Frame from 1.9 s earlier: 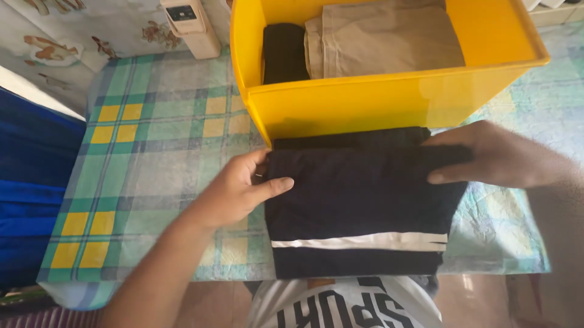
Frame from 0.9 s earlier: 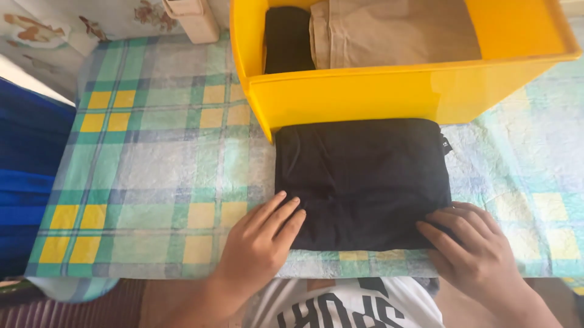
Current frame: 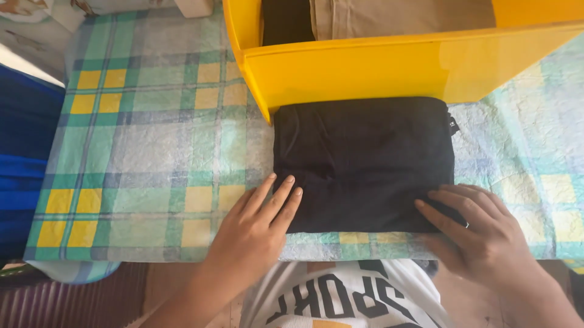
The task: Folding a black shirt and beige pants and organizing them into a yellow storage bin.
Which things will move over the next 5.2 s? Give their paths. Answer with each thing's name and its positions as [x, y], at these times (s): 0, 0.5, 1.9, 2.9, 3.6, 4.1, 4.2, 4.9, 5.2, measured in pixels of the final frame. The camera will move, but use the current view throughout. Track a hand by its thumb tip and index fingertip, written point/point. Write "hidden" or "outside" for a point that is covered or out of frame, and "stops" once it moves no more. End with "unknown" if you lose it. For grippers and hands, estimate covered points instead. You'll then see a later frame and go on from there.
black printed T-shirt: [287, 22] [287, 22] [287, 22] [288, 68] [288, 74] [287, 65] stops
left hand: [278, 222]/[301, 193] [368, 178]/[357, 129] [344, 169]/[322, 120] outside [288, 18]/[289, 10] [287, 7]/[289, 10] [288, 8]/[289, 10] [286, 8]/outside [292, 12]/outside
right hand: [423, 238]/[420, 206] [359, 175]/[367, 118] [369, 174]/[385, 113] [331, 168]/[327, 129] stops

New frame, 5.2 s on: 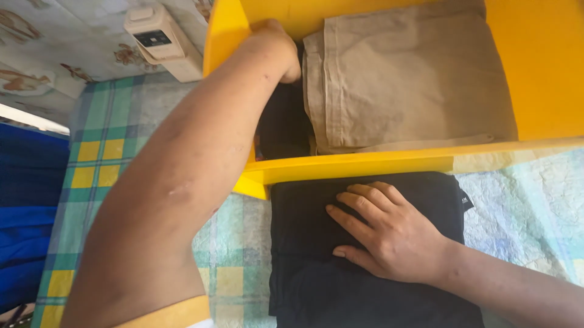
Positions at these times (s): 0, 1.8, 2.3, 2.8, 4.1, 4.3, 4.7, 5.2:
black printed T-shirt: [284, 114] [277, 71] [299, 90] [365, 145] outside outside [368, 234] [364, 237]
left hand: [286, 73]/[274, 34] [283, 53]/outside unknown
right hand: [333, 250]/[329, 209] [335, 252]/[331, 211] [350, 253]/[373, 195] [444, 273]/[499, 223] outside/[473, 320] outside/[484, 303] [441, 216]/[445, 167] [451, 230]/[451, 183]

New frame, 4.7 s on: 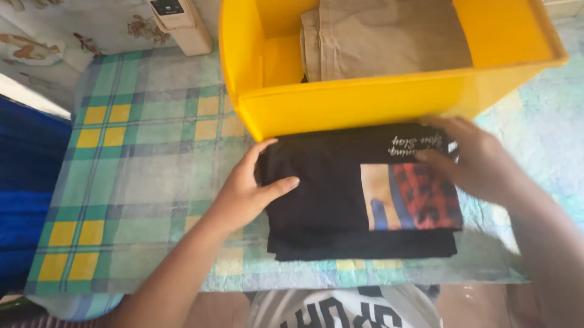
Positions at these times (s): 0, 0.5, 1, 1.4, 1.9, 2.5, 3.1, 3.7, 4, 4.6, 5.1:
folded beige pants: [385, 38] [385, 38] [385, 38] [385, 38] [385, 38] [385, 38] [385, 38] [387, 40] [389, 10] [399, 26] [405, 30]
left hand: [296, 180]/[275, 141] [293, 186]/[269, 142] [341, 194]/[320, 140] [350, 211]/[335, 149] [321, 205]/[293, 147] [346, 197]/[342, 147] outside [363, 41]/outside outside outside [381, 1]/outside
right hand: [423, 158]/[425, 120] [431, 173]/[430, 132] [382, 195]/[387, 147] [352, 204]/[352, 146] [388, 196]/[412, 136] [343, 210]/[334, 152] [340, 212]/[327, 152] [338, 212]/[324, 152] [339, 213]/[324, 154] [339, 210]/[325, 152] [339, 204]/[328, 149]

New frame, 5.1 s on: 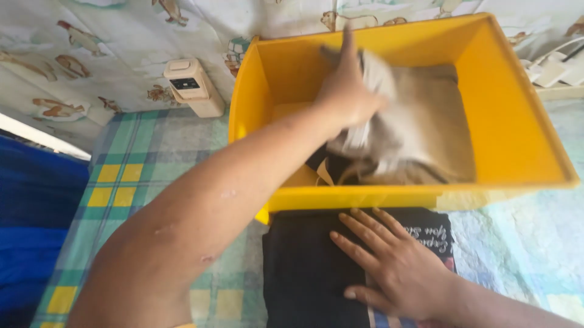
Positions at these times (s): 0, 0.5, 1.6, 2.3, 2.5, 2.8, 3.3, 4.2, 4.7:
folded beige pants: [406, 123] [408, 88] [188, 204] [185, 216] stops
black shorts with white drawstring: [327, 164] [327, 164] [327, 164] [327, 164] [327, 164] [327, 164] [327, 164] [327, 164] [400, 136]
left hand: [383, 97]/[350, 11] [341, 58]/[324, 50] [173, 234]/[107, 247] [186, 285]/[119, 271] [142, 264]/[37, 260] [241, 214]/[223, 173] [251, 192]/[229, 152] [201, 173]/[198, 151] [353, 141]/[324, 120]

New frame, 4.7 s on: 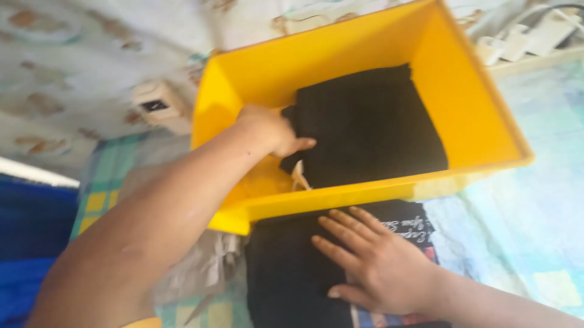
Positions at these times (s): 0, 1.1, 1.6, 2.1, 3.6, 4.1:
black shorts with white drawstring: [365, 129] [367, 131] [216, 162] outside [146, 236] [142, 239]
left hand: [318, 142]/[291, 123] [330, 126]/[308, 102] unknown
right hand: [323, 297]/[310, 241] [326, 292]/[312, 238] [330, 294]/[315, 239] [331, 293]/[311, 240] [330, 289]/[310, 237] [328, 284]/[320, 223]

